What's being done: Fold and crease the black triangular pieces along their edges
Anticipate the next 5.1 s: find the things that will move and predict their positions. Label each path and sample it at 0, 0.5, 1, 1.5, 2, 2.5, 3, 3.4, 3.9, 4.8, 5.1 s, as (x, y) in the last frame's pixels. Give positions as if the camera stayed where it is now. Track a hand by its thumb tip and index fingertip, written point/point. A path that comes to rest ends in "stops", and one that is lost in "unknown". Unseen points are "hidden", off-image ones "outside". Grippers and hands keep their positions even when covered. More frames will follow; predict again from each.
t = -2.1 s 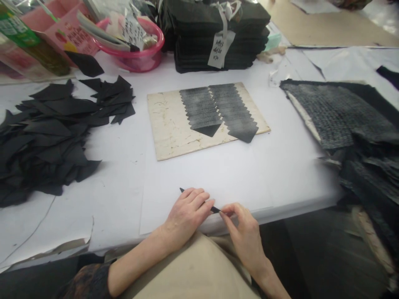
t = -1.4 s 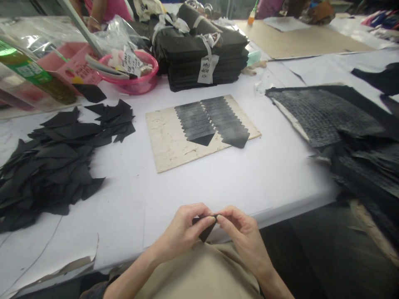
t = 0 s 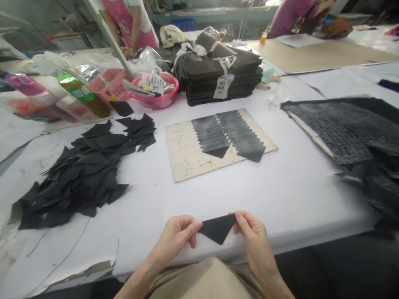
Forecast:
black triangular fabric piece: (218, 228) (214, 220) (209, 217) (193, 192) (157, 127) stops
black triangular fabric piece: (218, 152) (218, 152) (218, 152) (218, 152) (218, 152) (218, 152) (216, 152) (225, 204) (216, 232) stops
left hand: (202, 221)/(196, 238) (198, 219)/(193, 232) (198, 218)/(193, 228) (177, 192)/(175, 198) (168, 164)/(168, 165) (192, 179)/(196, 177) (191, 180)/(196, 177) (190, 180)/(194, 178) (201, 215)/(201, 218) (202, 220)/(205, 217) (202, 224)/(206, 216)
right hand: (237, 212)/(231, 218) (220, 211)/(218, 215) (218, 205)/(212, 203) (228, 195)/(227, 194) (221, 191)/(219, 192) (216, 149)/(214, 146) (220, 149)/(218, 151) (225, 198)/(223, 193) (217, 220)/(212, 219) (213, 220)/(211, 221) (215, 222)/(209, 220)

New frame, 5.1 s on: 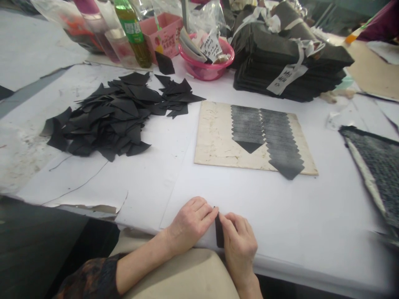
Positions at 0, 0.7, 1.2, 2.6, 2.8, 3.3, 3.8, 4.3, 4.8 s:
left hand: (213, 217)/(218, 210) (212, 217)/(217, 211) (212, 216)/(218, 210) (215, 222)/(223, 215) (215, 222)/(220, 217) (215, 222)/(220, 217) (214, 224)/(220, 218) (208, 215)/(214, 208) (207, 215)/(216, 210)
right hand: (225, 220)/(219, 216) (225, 222)/(219, 213) (225, 226)/(221, 217) (231, 230)/(225, 225) (230, 231)/(224, 226) (229, 230)/(225, 220) (229, 229)/(222, 220) (226, 223)/(221, 216) (229, 225)/(223, 219)

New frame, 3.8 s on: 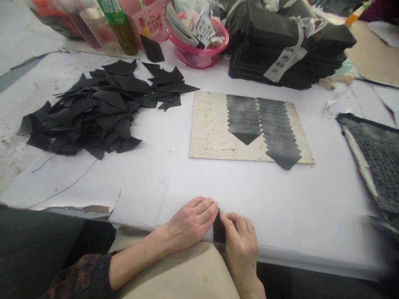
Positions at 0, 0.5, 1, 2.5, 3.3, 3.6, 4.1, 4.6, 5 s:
black triangular fabric piece: (219, 225) (214, 217) (215, 217) (216, 218) (217, 217) (216, 216) (217, 216) (216, 216) (211, 204)
left hand: (212, 218)/(217, 211) (205, 209)/(211, 202) (204, 209)/(213, 204) (211, 218)/(218, 211) (213, 223)/(222, 215) (216, 226)/(222, 220) (217, 228)/(226, 220) (219, 231)/(226, 225) (213, 217)/(222, 210)
right hand: (226, 222)/(220, 213) (224, 216)/(218, 209) (227, 218)/(221, 212) (227, 224)/(222, 218) (233, 230)/(226, 224) (234, 231)/(227, 225) (239, 239)/(231, 231) (239, 238)/(231, 229) (233, 224)/(227, 215)

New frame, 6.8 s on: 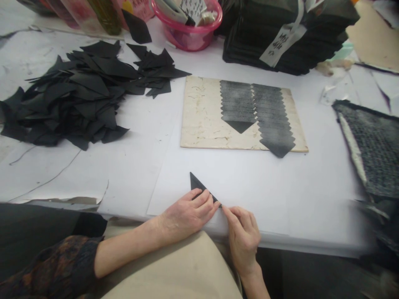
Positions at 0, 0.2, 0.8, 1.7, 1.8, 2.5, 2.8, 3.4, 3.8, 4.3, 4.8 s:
black triangular fabric piece: (203, 192) (203, 192) (210, 201) (213, 215) (213, 215) (214, 215) (215, 214) (214, 213) (214, 214) (213, 215) (216, 219)
left hand: (207, 212)/(219, 204) (208, 211)/(219, 204) (218, 208)/(224, 207) (228, 217)/(227, 226) (228, 217)/(226, 226) (229, 217)/(225, 229) (230, 217)/(226, 229) (229, 216)/(227, 228) (229, 217)/(226, 229) (228, 211)/(233, 212) (227, 202)/(227, 212)
right hand: (231, 215)/(223, 208) (229, 214)/(226, 206) (231, 215)/(229, 210) (235, 217)/(232, 212) (236, 217)/(233, 213) (236, 214)/(233, 213) (238, 215)/(234, 212) (238, 214)/(235, 211) (237, 214)/(235, 213) (234, 210)/(236, 203) (237, 206)/(232, 204)

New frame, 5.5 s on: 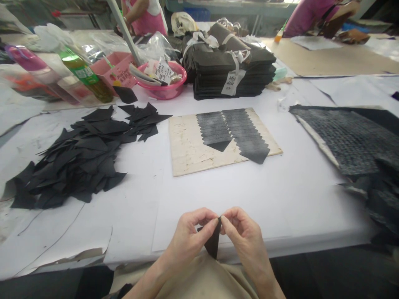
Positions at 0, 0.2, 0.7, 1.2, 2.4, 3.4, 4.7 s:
black triangular fabric piece: (212, 238) (212, 237) (213, 239) (209, 230) (215, 218) (208, 222) (205, 214)
left hand: (220, 220)/(222, 228) (218, 219)/(222, 228) (220, 220)/(223, 229) (216, 217)/(216, 220) (213, 222)/(216, 217) (200, 214)/(201, 211) (202, 212)/(202, 212)
right hand: (222, 216)/(223, 222) (224, 217)/(223, 220) (224, 218)/(224, 222) (222, 216)/(223, 217) (221, 219)/(218, 216) (206, 216)/(200, 216) (207, 212)/(202, 215)

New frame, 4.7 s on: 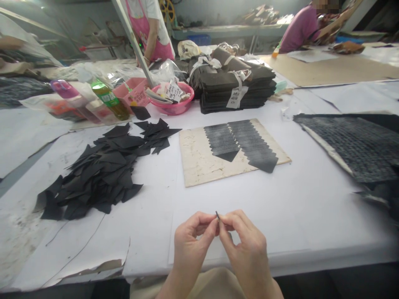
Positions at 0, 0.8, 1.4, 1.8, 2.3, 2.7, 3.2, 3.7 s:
black triangular fabric piece: (222, 224) (226, 232) (231, 234) (223, 229) (222, 228) (227, 236) (232, 253) (231, 240)
left hand: (219, 222)/(218, 223) (217, 220)/(215, 225) (219, 223)/(215, 228) (220, 223)/(216, 228) (221, 228)/(218, 230) (219, 230)/(218, 234) (221, 230)/(217, 235) (220, 226)/(216, 232)
right hand: (223, 222)/(219, 225) (221, 225)/(217, 227) (225, 224)/(222, 228) (225, 224)/(223, 230) (227, 228)/(223, 231) (228, 228)/(227, 236) stops

